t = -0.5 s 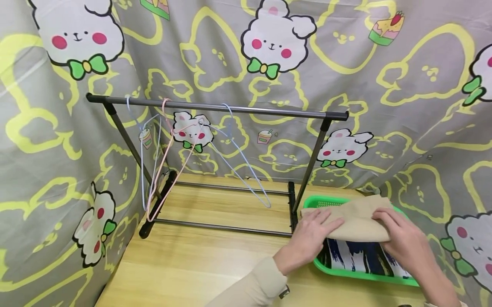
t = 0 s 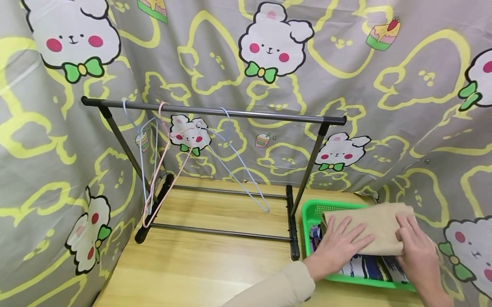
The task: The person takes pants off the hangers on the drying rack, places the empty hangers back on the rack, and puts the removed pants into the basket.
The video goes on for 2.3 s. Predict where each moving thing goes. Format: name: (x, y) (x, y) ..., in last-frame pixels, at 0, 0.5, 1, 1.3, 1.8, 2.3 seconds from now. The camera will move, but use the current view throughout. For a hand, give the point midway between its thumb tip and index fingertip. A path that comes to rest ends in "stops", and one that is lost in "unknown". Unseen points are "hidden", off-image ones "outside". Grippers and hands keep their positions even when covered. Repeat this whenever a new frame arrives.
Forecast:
folded beige pants: (371, 229) (363, 240) (361, 241) (361, 242) (359, 243) hidden
left hand: (360, 244) (359, 265) (354, 255) (352, 257) (350, 257) unknown
right hand: (405, 241) (384, 250) (372, 238) stops

